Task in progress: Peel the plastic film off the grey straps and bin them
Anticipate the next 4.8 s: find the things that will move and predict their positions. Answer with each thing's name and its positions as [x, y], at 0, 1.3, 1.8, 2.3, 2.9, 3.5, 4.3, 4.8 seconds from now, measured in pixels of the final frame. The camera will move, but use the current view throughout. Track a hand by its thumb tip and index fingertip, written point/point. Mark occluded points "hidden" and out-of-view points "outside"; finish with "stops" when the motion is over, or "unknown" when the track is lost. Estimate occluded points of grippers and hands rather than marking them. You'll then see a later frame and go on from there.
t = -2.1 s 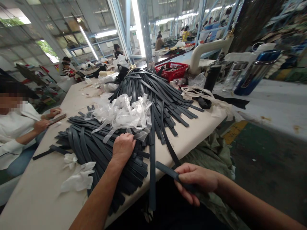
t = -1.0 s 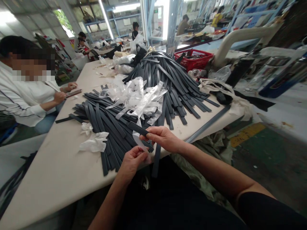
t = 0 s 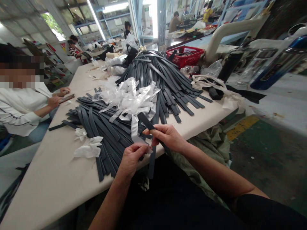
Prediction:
grey strap: [166, 147] [159, 161] [159, 157] [158, 157] [153, 156] [147, 169] [140, 169] [133, 164]
clear plastic sleeve: [135, 130] [134, 128] [131, 132] [131, 132] [131, 130] [104, 130] [90, 135] [101, 143]
left hand: [148, 145]/[148, 148] [139, 137]/[138, 140] [140, 144]/[138, 144] [141, 146]/[139, 145] [140, 148]/[139, 147] [122, 159]/[121, 156] [129, 164]/[131, 158] [127, 165]/[130, 162]
right hand: [149, 133]/[145, 137] [156, 161]/[159, 169] [158, 161]/[158, 168] [158, 160]/[159, 167] [153, 161]/[154, 168] [150, 173]/[153, 180] [142, 173]/[148, 181] [136, 171]/[143, 178]

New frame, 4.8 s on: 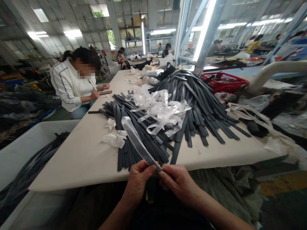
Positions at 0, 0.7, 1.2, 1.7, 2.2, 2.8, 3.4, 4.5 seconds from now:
grey strap: [157, 168] [126, 180] [111, 176] [109, 180] [109, 180] [96, 179] [107, 227] [133, 216]
clear plastic sleeve: [134, 138] [76, 159] [90, 166] [81, 165] [82, 164] [85, 171] [103, 224] [133, 216]
left hand: [153, 166]/[154, 165] [87, 161]/[89, 161] [102, 174]/[107, 172] [101, 178]/[106, 176] [108, 179]/[112, 177] [101, 182]/[107, 175] [78, 163]/[86, 157] [129, 176]/[133, 169]
right hand: [160, 176]/[163, 186] [135, 188]/[138, 193] [115, 181]/[122, 190] [116, 186]/[122, 194] [115, 181]/[121, 190] [106, 194]/[96, 197] [128, 173]/[124, 187] [135, 146]/[126, 149]

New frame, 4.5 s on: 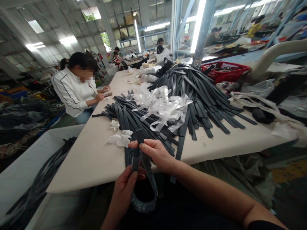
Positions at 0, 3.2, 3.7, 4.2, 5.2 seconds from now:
grey strap: [182, 139] [182, 139] hidden hidden [158, 145]
clear plastic sleeve: hidden hidden [164, 125] [163, 123] [134, 149]
right hand: [140, 143]/[132, 146] [181, 165]/[173, 162] unknown

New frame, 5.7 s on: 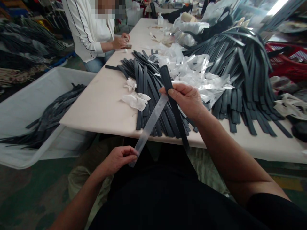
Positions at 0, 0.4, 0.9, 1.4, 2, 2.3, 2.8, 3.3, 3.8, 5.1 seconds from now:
grey strap: [178, 120] [179, 129] [174, 140] [154, 144] [148, 144] [148, 143] [145, 141] [137, 144] [139, 141] [146, 151]
clear plastic sleeve: [153, 120] [148, 125] outside [113, 134] [117, 138] [104, 136] [92, 136] [97, 142] [115, 141] [132, 144]
left hand: [136, 157]/[137, 157] [126, 161]/[125, 163] [43, 119]/[52, 123] [116, 126]/[119, 130] [129, 133]/[129, 136] [113, 136]/[113, 135] [115, 137]/[117, 138] [121, 144]/[125, 141] [121, 140]/[122, 138] [131, 141]/[130, 140]
right hand: [165, 90]/[160, 92] [164, 95]/[160, 96] [159, 134]/[160, 143] [145, 141]/[146, 147] [141, 142]/[143, 148] [148, 144]/[140, 137] [143, 142]/[136, 133] [137, 144]/[129, 135] [142, 142]/[134, 135] [154, 153]/[144, 156]

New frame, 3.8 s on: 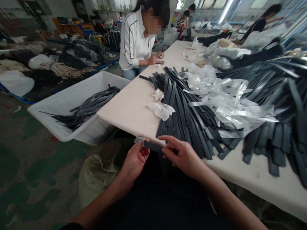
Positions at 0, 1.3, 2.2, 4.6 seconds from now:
grey strap: [158, 149] [166, 160] [134, 172] hidden
clear plastic sleeve: [141, 141] [154, 148] [130, 169] hidden
left hand: [144, 142]/[144, 141] [152, 146]/[150, 145] [83, 127]/[85, 122] unknown
right hand: [164, 150]/[157, 141] [177, 165]/[167, 164] [184, 177]/[178, 185] [187, 95]/[183, 85]

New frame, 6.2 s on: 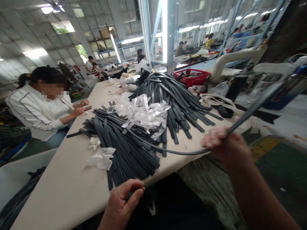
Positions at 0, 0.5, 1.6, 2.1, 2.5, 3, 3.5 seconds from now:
grey strap: [209, 149] hidden [173, 158] [162, 164] [152, 158] [150, 158] [153, 179]
clear plastic sleeve: hidden hidden [155, 146] [147, 149] [138, 155] [139, 152] [134, 146]
left hand: [141, 190]/[144, 190] [150, 156]/[152, 156] [155, 169]/[149, 163] [140, 189]/[138, 178] unknown

